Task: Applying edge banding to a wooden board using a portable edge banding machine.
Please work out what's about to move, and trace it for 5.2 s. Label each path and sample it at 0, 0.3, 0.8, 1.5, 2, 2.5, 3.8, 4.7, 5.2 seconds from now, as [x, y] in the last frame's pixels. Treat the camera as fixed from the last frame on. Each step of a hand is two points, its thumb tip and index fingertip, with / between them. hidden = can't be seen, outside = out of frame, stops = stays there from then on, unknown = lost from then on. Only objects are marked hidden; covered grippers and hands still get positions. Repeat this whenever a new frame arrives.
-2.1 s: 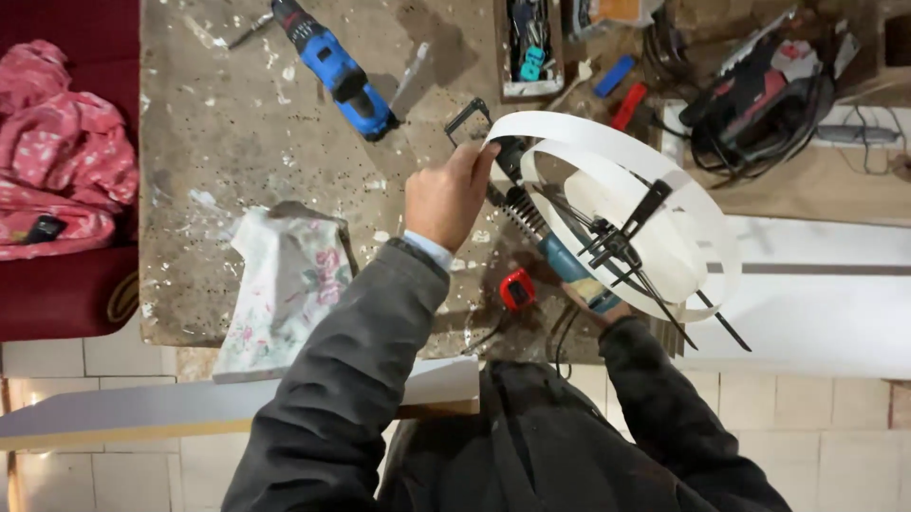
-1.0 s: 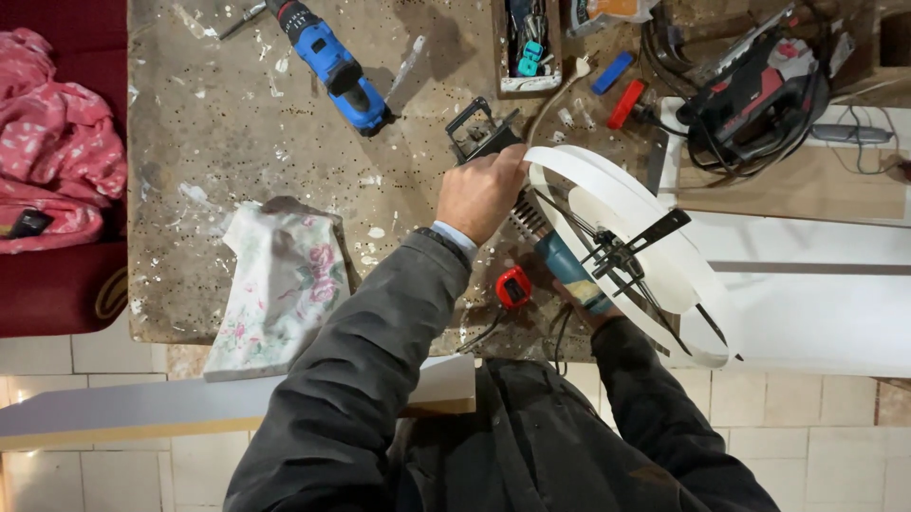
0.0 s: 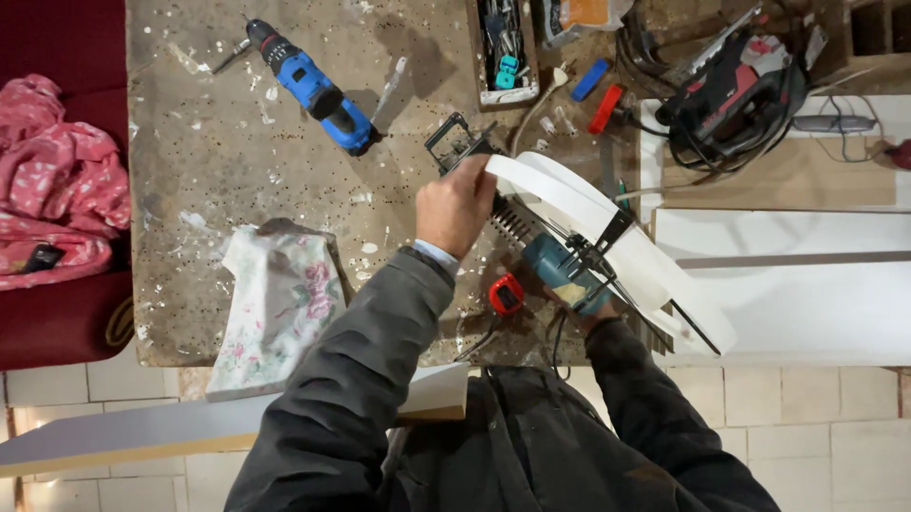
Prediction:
teal portable edge banding machine: [542, 252] [538, 247] [540, 249] [538, 244] [537, 246] [500, 256] [500, 256] [499, 237] [514, 246]
white edge banding roll: [615, 249] [616, 243] [613, 243] [614, 241] [614, 242] [617, 243] [590, 253] [579, 240] [580, 232]
left hand: [495, 175]/[491, 162] [497, 160]/[492, 152] [501, 159]/[495, 153] [503, 163]/[497, 156] [501, 164]/[495, 160] [500, 170]/[496, 164] [489, 194]/[495, 202] [544, 253]/[543, 268] [508, 221]/[511, 174]
right hand: [545, 286]/[548, 254] [546, 288]/[549, 256] [547, 286]/[550, 258] [545, 281]/[550, 251] [550, 294]/[558, 272] [647, 317]/[642, 300] [602, 185]/[590, 173] [563, 288]/[568, 274] [578, 280]/[579, 283]

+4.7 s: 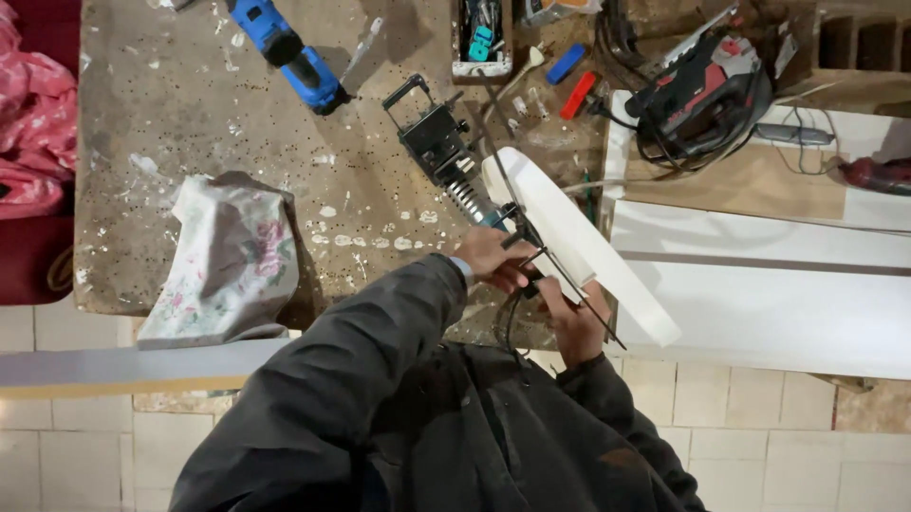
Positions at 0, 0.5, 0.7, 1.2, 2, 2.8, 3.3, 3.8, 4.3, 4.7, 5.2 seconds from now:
teal portable edge banding machine: [491, 223] [505, 234] [503, 237] [513, 226] [542, 227] [542, 227] [542, 227] [542, 227] [542, 227] [542, 227] [517, 217]
white edge banding roll: [569, 235] [571, 227] [574, 237] [560, 235] [494, 188] [610, 279] [591, 242] [575, 208] [591, 216] [583, 202] [571, 211]
left hand: [533, 246]/[530, 261] [501, 210]/[507, 162] [502, 220]/[519, 179] [495, 205]/[523, 155] [671, 320]/[682, 315] [613, 308]/[666, 274] [559, 272]/[632, 201] [453, 143]/[433, 86] [497, 140]/[503, 122] [482, 195]/[483, 190] [566, 281]/[565, 271]
right hand: [549, 281]/[554, 268] [564, 276]/[564, 278] [563, 279]/[556, 279] [586, 288]/[601, 277] [590, 291]/[599, 271] [596, 303]/[618, 290] [641, 315]/[661, 299] [680, 328]/[711, 309] [701, 328]/[733, 315] [725, 358]/[760, 342] [722, 368]/[756, 350]

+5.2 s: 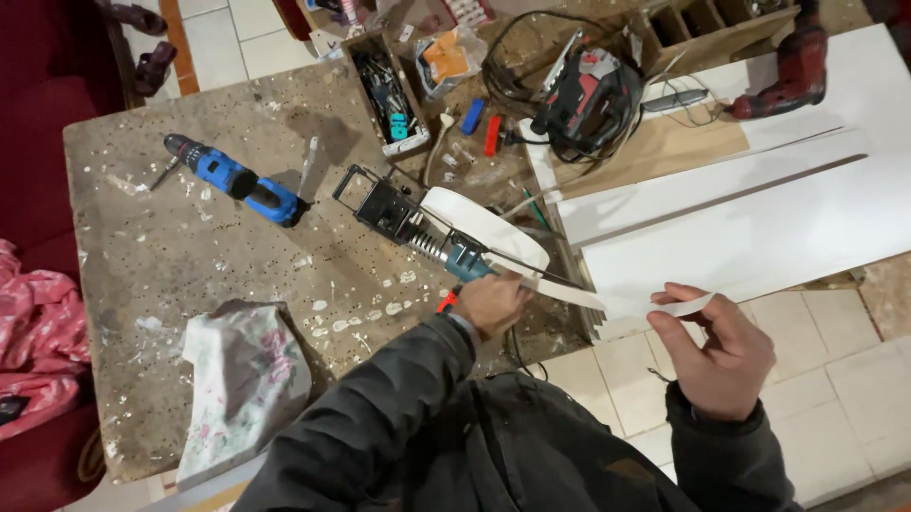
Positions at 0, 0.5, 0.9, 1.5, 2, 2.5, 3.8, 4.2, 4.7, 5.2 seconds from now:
white edge banding roll: [487, 232] [486, 230] [486, 232] [494, 221] [478, 228] [479, 230] [499, 227] [518, 233] [532, 242] [528, 241]
left hand: [525, 296]/[522, 289] [517, 289]/[530, 276] [507, 282]/[526, 273] [471, 292]/[464, 292] [391, 182]/[392, 166] [397, 185]/[399, 175] [383, 217]/[388, 184] [393, 227]/[398, 205] [438, 247]/[435, 248] [445, 253]/[440, 257]
right hand: [656, 313]/[672, 287] [648, 313]/[662, 289] [659, 311]/[677, 286] [711, 324]/[780, 285] [564, 220]/[579, 175] [372, 119]/[385, 120] [443, 212]/[439, 216] [437, 221]/[446, 220] [445, 228]/[437, 230] [437, 221]/[436, 227]

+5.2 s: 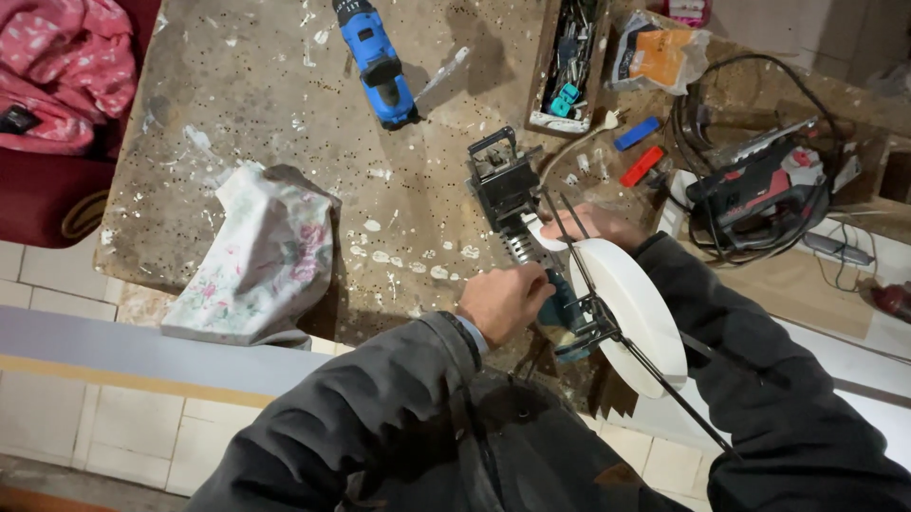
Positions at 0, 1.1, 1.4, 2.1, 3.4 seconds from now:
left hand: [551, 290]/[540, 286] [549, 263]/[541, 248] [540, 270]/[546, 251] [534, 264]/[528, 248] [511, 237]/[503, 230]
right hand: [552, 235]/[543, 235] [549, 241]/[531, 229] [552, 249]/[538, 234] [551, 237]/[539, 232] [579, 243]/[559, 223]

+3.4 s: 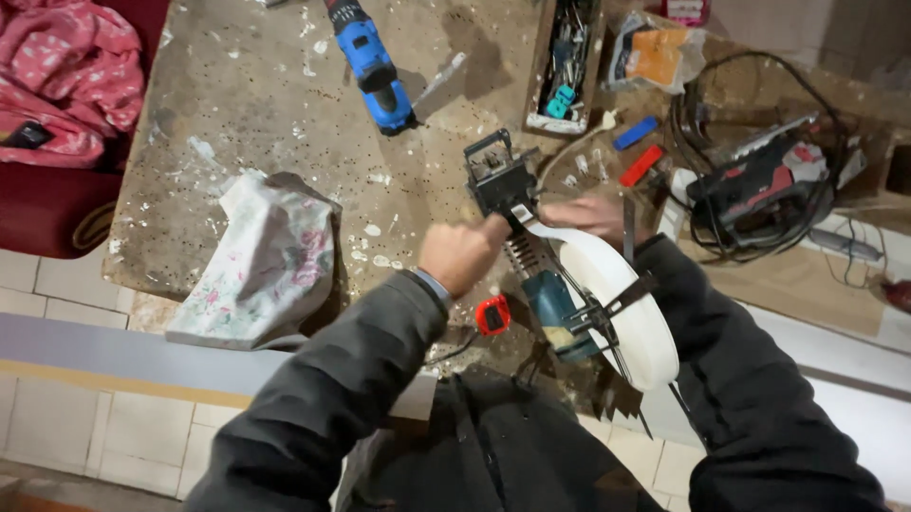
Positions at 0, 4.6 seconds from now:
teal portable edge banding machine: [544, 292] outside
white edge banding roll: [616, 306] [179, 478]
left hand: [501, 236]/[493, 228] outside
right hand: [571, 239]/[551, 220] [413, 508]/[392, 490]

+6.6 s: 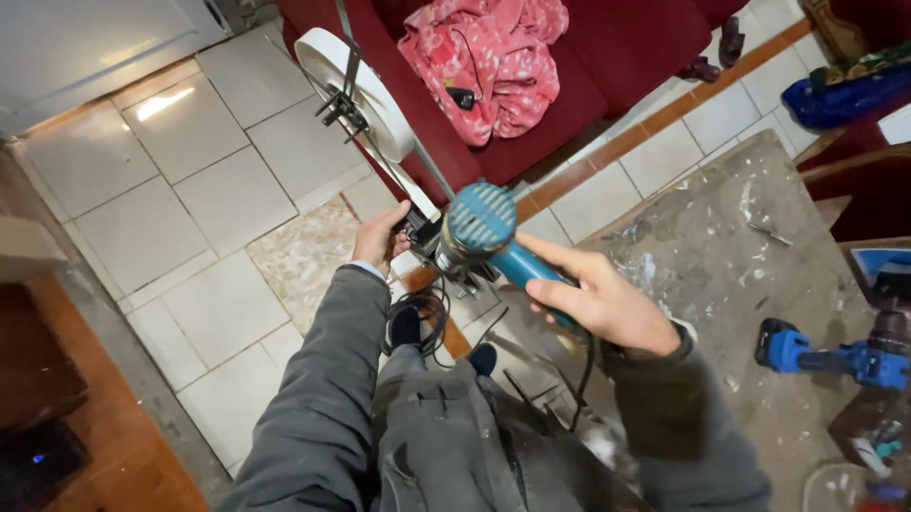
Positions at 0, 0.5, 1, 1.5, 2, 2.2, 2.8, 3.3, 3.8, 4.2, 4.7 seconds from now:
teal portable edge banding machine: [470, 232] [465, 216] [463, 210] [460, 209] [458, 204] [458, 203] [485, 194] [476, 189] [473, 190] [468, 188] [463, 183]
white edge banding roll: [356, 92] [386, 97] [384, 104] [389, 111] [383, 115] [384, 114] [411, 96] [401, 98] stops
left hand: [404, 204]/[407, 210] [423, 211]/[421, 223] [432, 214]/[433, 228] [441, 221]/[440, 236] [443, 224]/[440, 239] [444, 222]/[440, 239] [435, 195]/[463, 203] [453, 206]/[462, 203] stops
right hand: [534, 288]/[512, 238] [515, 268]/[500, 220] [517, 250]/[503, 213] [500, 275]/[495, 209] [506, 239]/[486, 199] [505, 233]/[485, 197] [534, 226]/[516, 195] [524, 220]/[506, 190] [517, 221]/[499, 191] [515, 210]/[494, 185] [513, 194]/[491, 176]

